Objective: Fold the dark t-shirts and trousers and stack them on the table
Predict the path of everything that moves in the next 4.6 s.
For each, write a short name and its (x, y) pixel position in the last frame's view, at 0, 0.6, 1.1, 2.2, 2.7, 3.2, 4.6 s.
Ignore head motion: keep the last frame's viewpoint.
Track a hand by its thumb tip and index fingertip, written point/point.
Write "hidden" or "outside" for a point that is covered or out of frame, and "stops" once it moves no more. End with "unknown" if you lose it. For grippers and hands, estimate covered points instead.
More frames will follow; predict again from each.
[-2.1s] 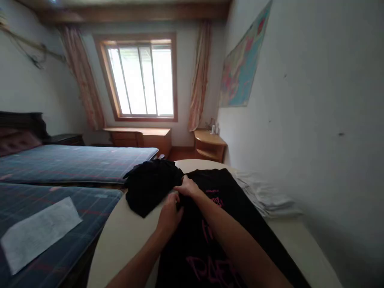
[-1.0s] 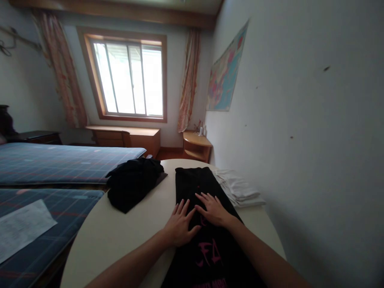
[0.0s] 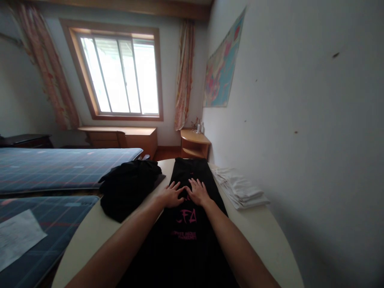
black t-shirt with pink lettering: (189, 214) (190, 228) (195, 232) (194, 232) (195, 233) (196, 236) (197, 239)
left hand: (184, 200)/(185, 188) (166, 231)/(168, 213) (180, 265)/(191, 246) (172, 223)/(178, 216) (189, 269)/(203, 258) outside outside
right hand: (186, 187)/(189, 180) outside/(165, 251) (203, 235)/(199, 230) outside (210, 243)/(205, 244) (213, 226)/(211, 224) (215, 221)/(214, 221)

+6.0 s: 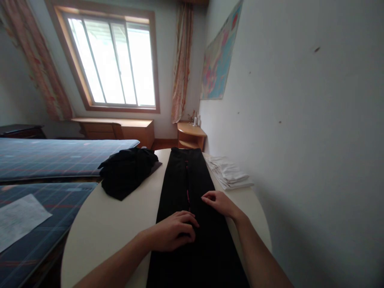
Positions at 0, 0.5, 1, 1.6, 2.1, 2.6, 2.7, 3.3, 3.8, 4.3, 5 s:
black t-shirt with pink lettering: (190, 206) (189, 204) (190, 206) (185, 209) (186, 205) (185, 203) (185, 203) (184, 206) (185, 208) (186, 204) (187, 198)
left hand: (190, 242)/(194, 246) (189, 256)/(202, 218) (169, 200)/(174, 190) (168, 192)/(171, 188) (172, 199)/(173, 188) (172, 199)/(174, 188) (172, 200)/(175, 188) (175, 204)/(176, 190) (180, 205)/(179, 190) unknown
right hand: (203, 199)/(202, 200) (200, 212)/(196, 196) outside/(175, 262) unknown

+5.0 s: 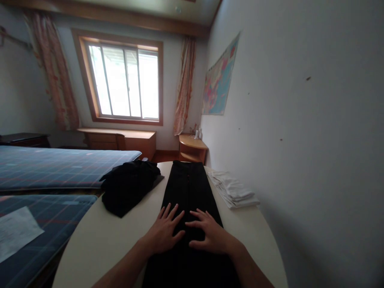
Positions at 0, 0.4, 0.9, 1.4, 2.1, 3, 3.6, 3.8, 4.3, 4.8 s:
black t-shirt with pink lettering: (190, 218) (190, 215) (190, 214) (189, 215) (190, 199) (189, 199) (188, 226) (188, 226) (189, 224) (189, 211)
left hand: (184, 234)/(185, 213) (183, 247)/(191, 219) (184, 248)/(193, 222) (183, 235)/(189, 223) (169, 199)/(170, 198) (175, 234)/(182, 231) (172, 266)/(178, 258) (169, 253)/(174, 235) (166, 228)/(171, 222) (176, 192)/(178, 185)
right hand: (191, 250)/(186, 225) (197, 236)/(195, 230) outside/(180, 285) outside (193, 196)/(186, 188) (199, 236)/(191, 228) (203, 270)/(198, 262) (210, 254)/(207, 242) (213, 235)/(210, 230) (208, 194)/(206, 188)

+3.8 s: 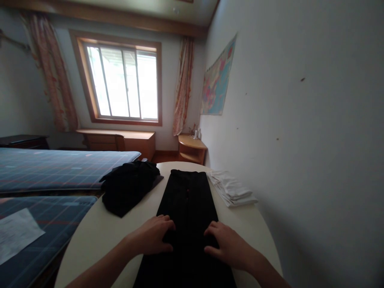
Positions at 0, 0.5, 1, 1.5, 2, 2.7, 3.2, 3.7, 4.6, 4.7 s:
black t-shirt with pink lettering: (188, 224) (188, 222) (189, 210) (189, 208) (188, 242) (188, 243) (186, 240) (187, 234) stops
left hand: (169, 251)/(174, 233) (166, 227)/(170, 220) (175, 192)/(178, 184) (173, 250)/(179, 237) outside (163, 218)/(167, 213) (163, 195)/(164, 189) (165, 184)/(169, 185) (181, 198)/(179, 190) (180, 196)/(179, 189)
right hand: (209, 250)/(206, 239) (212, 232)/(209, 228) (207, 193)/(205, 187) (201, 256)/(195, 240) outside (211, 225)/(210, 221) (202, 208)/(202, 207) (198, 199)/(196, 199) (189, 204)/(189, 195) (188, 204)/(189, 193)

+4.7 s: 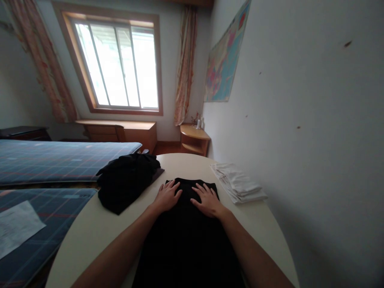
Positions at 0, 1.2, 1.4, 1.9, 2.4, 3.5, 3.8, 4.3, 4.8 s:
left hand: (181, 191)/(180, 183) (160, 215)/(161, 210) (160, 214)/(162, 210) (165, 186)/(165, 180) (166, 196)/(170, 183) (172, 182)/(172, 171) (178, 196)/(177, 185) (175, 204)/(181, 195) (180, 207)/(185, 197)
right hand: (191, 201)/(192, 188) (217, 218)/(217, 213) (219, 218)/(215, 213) (215, 190)/(214, 183) (213, 196)/(209, 189) (210, 185)/(208, 180) (203, 194)/(205, 184) (169, 285)/(160, 233) (186, 229)/(180, 215)

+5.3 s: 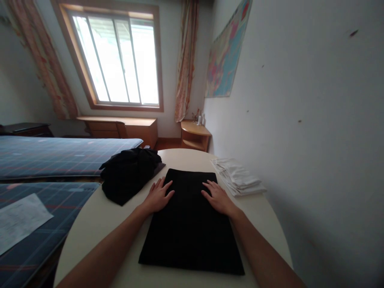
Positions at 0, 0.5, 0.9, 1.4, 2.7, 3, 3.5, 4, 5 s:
black t-shirt with pink lettering: (191, 217) (191, 216) (191, 216) (191, 214) (192, 245) (191, 251) (194, 243) (192, 244) (189, 244)
left hand: (172, 191)/(171, 181) (168, 182)/(171, 176) (170, 182)/(173, 173) (171, 175)/(172, 167) (147, 257)/(171, 229) (208, 265)/(214, 216) (205, 206)/(204, 202) (210, 225)/(213, 216) (148, 259)/(168, 242)
right hand: (203, 191)/(203, 183) (211, 183)/(210, 177) (212, 181)/(212, 172) (216, 176)/(218, 169) (242, 261)/(215, 242) (233, 240)/(216, 228) (221, 209)/(225, 197) (224, 209)/(221, 205) (237, 265)/(211, 241)

